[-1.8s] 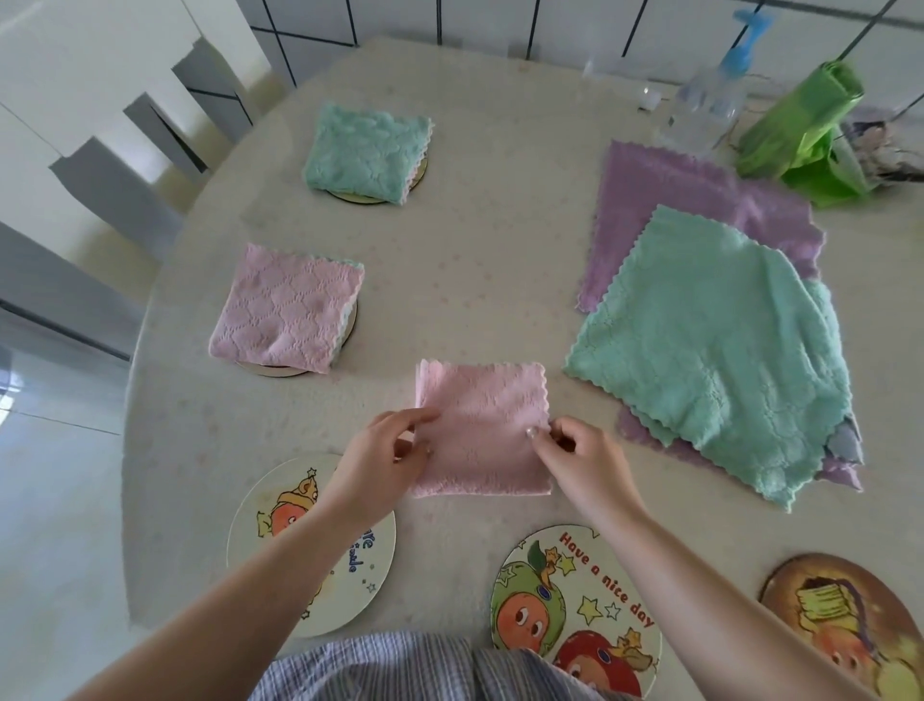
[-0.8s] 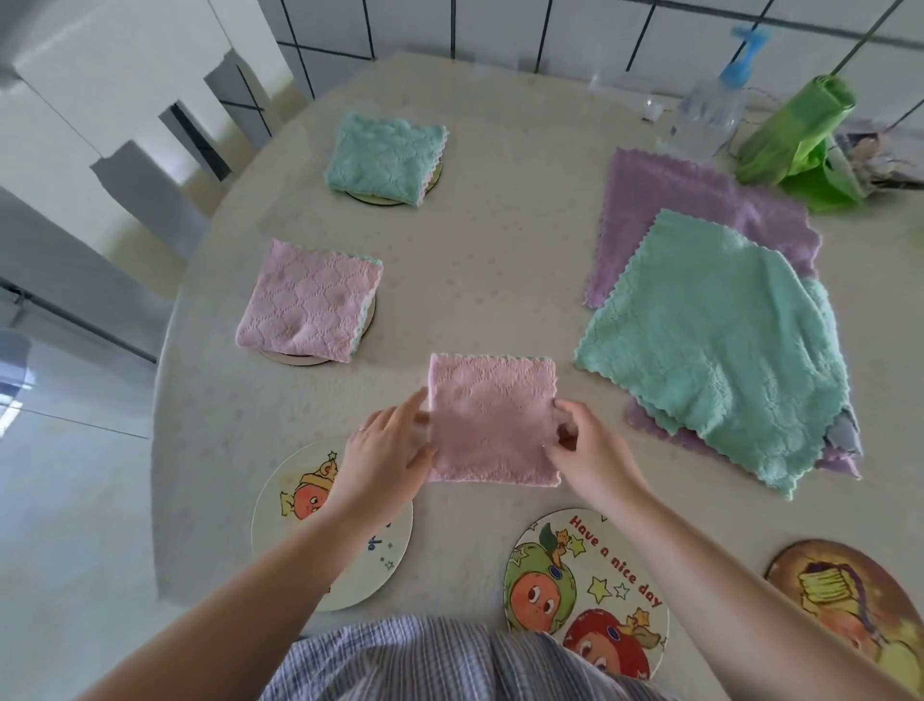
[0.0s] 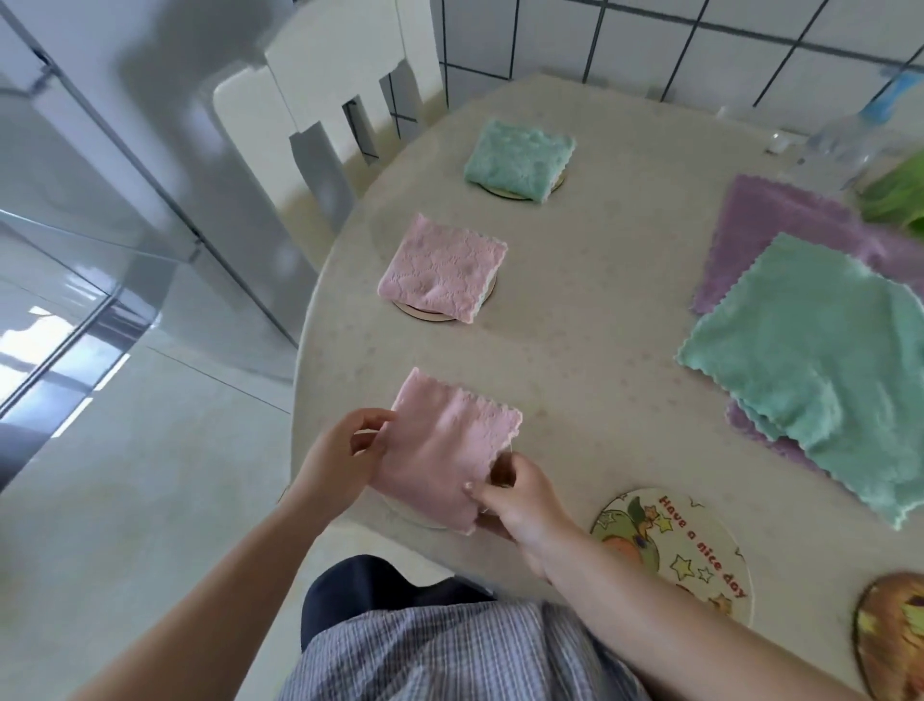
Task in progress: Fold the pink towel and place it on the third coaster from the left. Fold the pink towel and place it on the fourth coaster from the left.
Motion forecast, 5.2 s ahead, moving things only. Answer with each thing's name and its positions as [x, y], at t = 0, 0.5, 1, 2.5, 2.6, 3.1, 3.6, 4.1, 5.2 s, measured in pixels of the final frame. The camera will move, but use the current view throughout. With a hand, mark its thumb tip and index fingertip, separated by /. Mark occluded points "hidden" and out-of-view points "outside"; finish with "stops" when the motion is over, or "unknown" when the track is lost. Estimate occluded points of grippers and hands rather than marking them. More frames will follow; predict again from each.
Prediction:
pink towel with green underside: [820, 364] [820, 364] [820, 364] [882, 304] [919, 255] [771, 439] [694, 551] [678, 529] [687, 533]
left hand: [384, 437]/[399, 419] [432, 475]/[441, 429] [469, 468]/[466, 435] [792, 259]/[806, 239] [838, 202]/[845, 186] [716, 426]/[725, 432] [609, 527]/[614, 534] [603, 445]/[591, 451] [695, 615]/[694, 612]
right hand: [462, 483]/[470, 468] [467, 471]/[479, 407] [524, 469]/[512, 414] outside outside outside [879, 593]/[864, 590] [856, 512]/[843, 509] [775, 544]/[759, 533]

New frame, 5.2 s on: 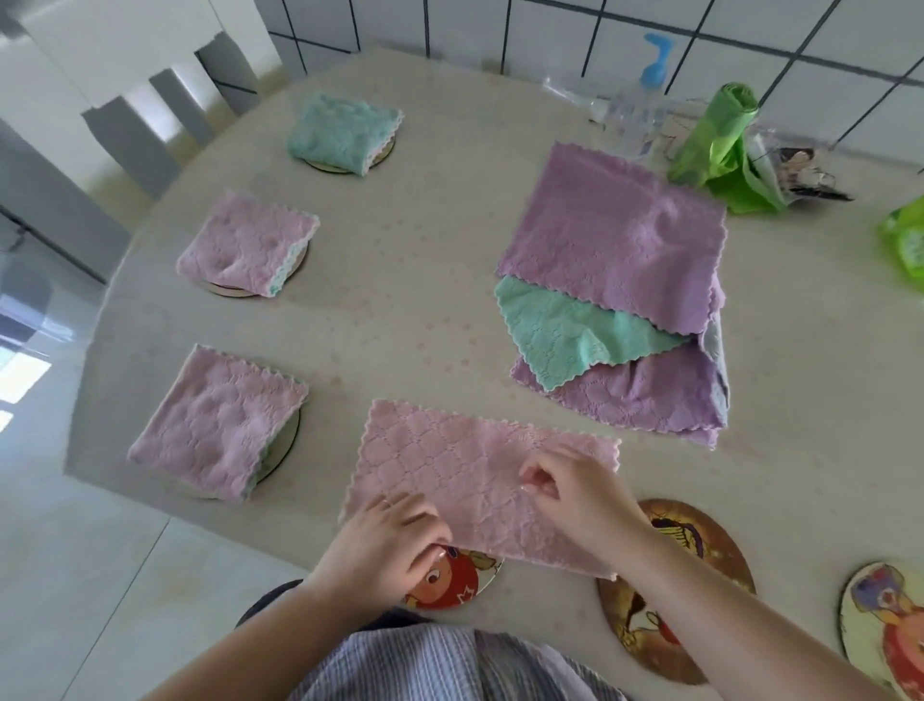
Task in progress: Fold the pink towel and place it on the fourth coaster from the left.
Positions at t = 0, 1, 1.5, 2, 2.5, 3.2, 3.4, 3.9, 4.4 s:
pink towel with green underside: [484, 484] [497, 487] [476, 494] [474, 494] [475, 428] [474, 425] [473, 427] [473, 426] [440, 501]
left hand: [441, 555]/[442, 552] [428, 470]/[440, 463] [416, 498]/[429, 451] [396, 548]/[436, 521] [429, 442]/[428, 460] [430, 415]/[435, 391] [436, 422]/[430, 389] [427, 425]/[434, 382] [395, 474]/[408, 433]
right hand: [526, 483]/[517, 475] [532, 445]/[525, 402] [526, 498]/[518, 447] [541, 549]/[511, 533] [526, 443]/[538, 467] [523, 416]/[533, 387] [525, 417]/[530, 411] [508, 413]/[530, 383] [474, 506]/[495, 493]

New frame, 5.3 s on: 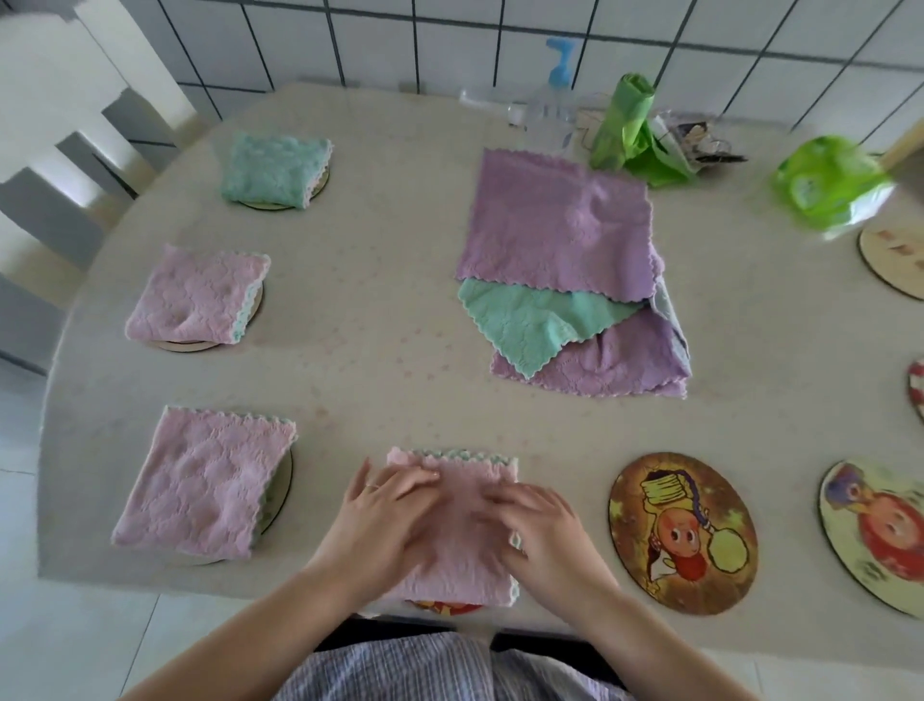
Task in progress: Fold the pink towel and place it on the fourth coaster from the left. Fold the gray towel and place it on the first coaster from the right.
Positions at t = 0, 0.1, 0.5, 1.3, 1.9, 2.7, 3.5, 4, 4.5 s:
gray towel with purple underside: [560, 225] [560, 225] [560, 225] [589, 200] [651, 373] [688, 508] [703, 492] [699, 501] [680, 507]
left hand: [436, 537]/[448, 497] [449, 477]/[458, 455] [531, 325]/[528, 299] [517, 206]/[531, 186] [591, 372]/[571, 383] [596, 470]/[595, 467] [745, 533]/[739, 528] [630, 540]/[629, 543] [732, 583]/[737, 575]
right hand: [489, 538]/[469, 510] [515, 481]/[502, 461] [626, 333]/[617, 317] [695, 219]/[676, 197] [787, 370]/[787, 375] [790, 447]/[791, 452] [754, 552]/[743, 547] [804, 530]/[815, 538] [684, 443]/[675, 435]

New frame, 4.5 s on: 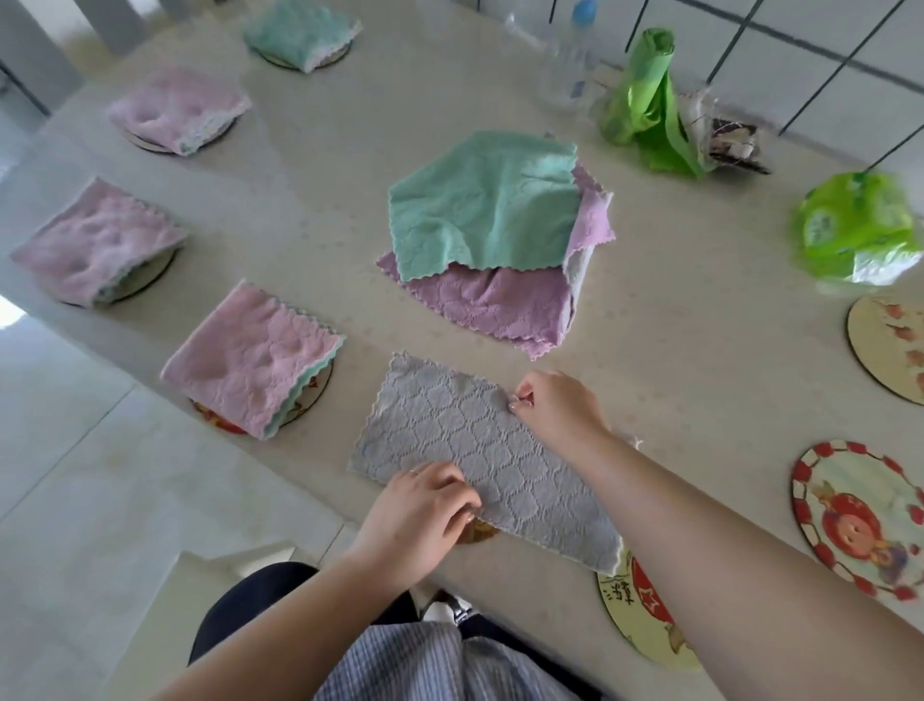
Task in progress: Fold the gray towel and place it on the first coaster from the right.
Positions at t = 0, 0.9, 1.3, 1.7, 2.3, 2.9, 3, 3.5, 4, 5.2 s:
gray towel with purple underside: [488, 460] [514, 488] [503, 498] [498, 512] [519, 438] [514, 436] [515, 436] [519, 429] [518, 430] [463, 461]
left hand: [469, 525]/[473, 517] [465, 480]/[487, 421] [432, 496]/[445, 454] [409, 531]/[445, 517] [453, 448]/[446, 468] [473, 420]/[465, 356] [468, 422]/[491, 366] [489, 404]/[473, 336] [506, 461]/[511, 392] [398, 448]/[419, 416]
right hand: [514, 399]/[515, 392] [566, 518]/[576, 448] [559, 543]/[565, 481] [562, 581]/[527, 546] [577, 490]/[554, 502] [557, 450]/[579, 434] [561, 450]/[578, 417] [571, 450]/[570, 411] [535, 454]/[552, 399] [498, 506]/[505, 471]

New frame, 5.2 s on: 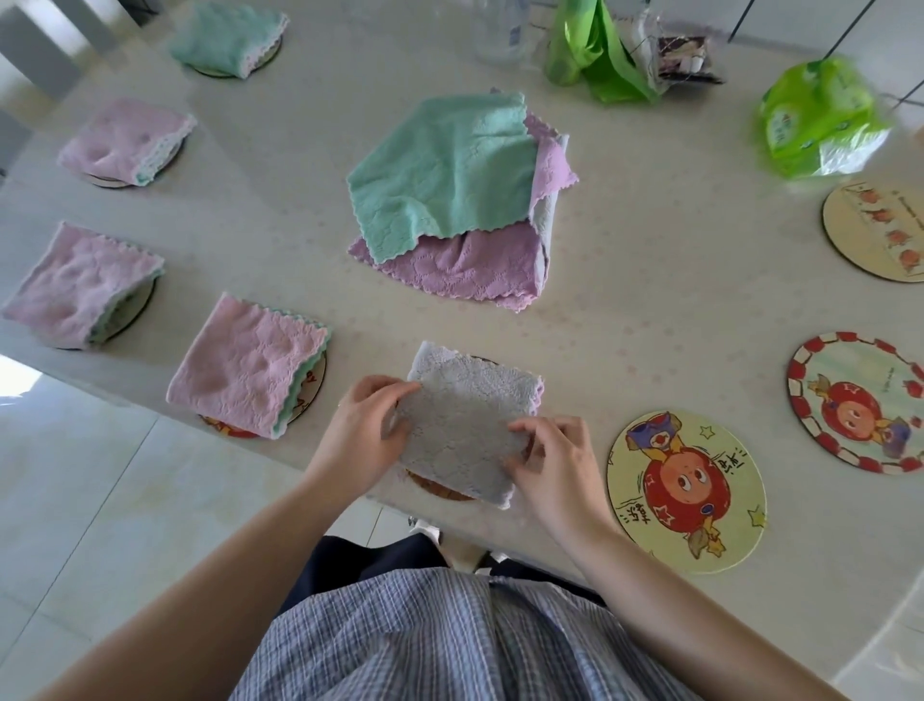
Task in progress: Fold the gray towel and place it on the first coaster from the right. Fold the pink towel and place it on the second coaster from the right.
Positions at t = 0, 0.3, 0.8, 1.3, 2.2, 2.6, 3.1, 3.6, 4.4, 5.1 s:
pink towel with green underside: [445, 171] [445, 171] [445, 171] [444, 159] [557, 83] [701, 180] [816, 243] [695, 466] [683, 430] [701, 425]
left hand: [402, 421]/[417, 387] [422, 446]/[439, 420] [416, 290]/[422, 262] [396, 260]/[399, 219] outside/[421, 7] [580, 14]/[589, 16] [663, 207]/[700, 212] [582, 461]/[583, 477] [573, 374]/[593, 358] [700, 471]/[698, 470]
right hand: [506, 456]/[507, 423] [486, 471]/[487, 451] [507, 264]/[505, 245] [520, 222]/[514, 208] [716, 0]/[734, 20] outside outside [833, 499]/[826, 512] [809, 375]/[799, 382] [695, 482]/[692, 478]

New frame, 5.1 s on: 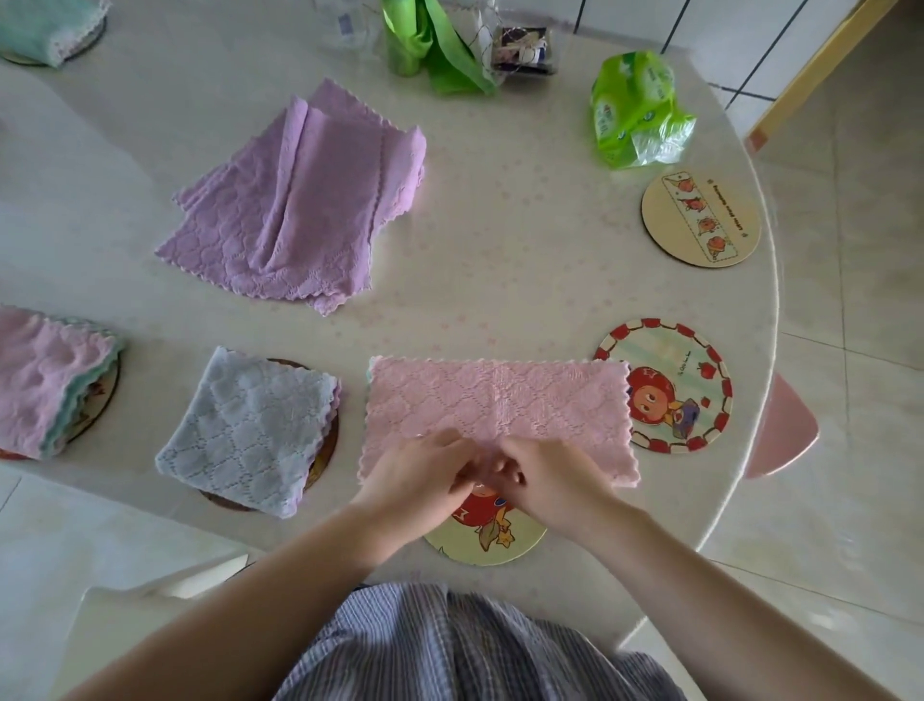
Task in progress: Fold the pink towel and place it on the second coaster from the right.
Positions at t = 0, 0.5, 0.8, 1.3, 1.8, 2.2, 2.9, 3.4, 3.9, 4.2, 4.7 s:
pink towel with green underside: [500, 418] [498, 422] [496, 421] [492, 421] [497, 447] [487, 460] [489, 446] [490, 391] [491, 381] stops
left hand: [483, 465]/[486, 463] [416, 474]/[415, 472] [500, 480]/[508, 462] [486, 470]/[490, 471] [442, 443]/[447, 405] [424, 463]/[438, 415] [420, 490]/[438, 481] [438, 398]/[432, 414] [445, 373]/[445, 338] [443, 372]/[435, 333] [480, 401]/[478, 342]
right hand: [477, 476]/[486, 471] [574, 463]/[580, 468] [512, 358]/[497, 352] [508, 360]/[509, 361] [539, 410]/[519, 379] [534, 471]/[532, 409] [556, 501]/[529, 498] [539, 397]/[534, 415] [540, 371]/[531, 339] [538, 369]/[533, 331] [496, 396]/[501, 347]

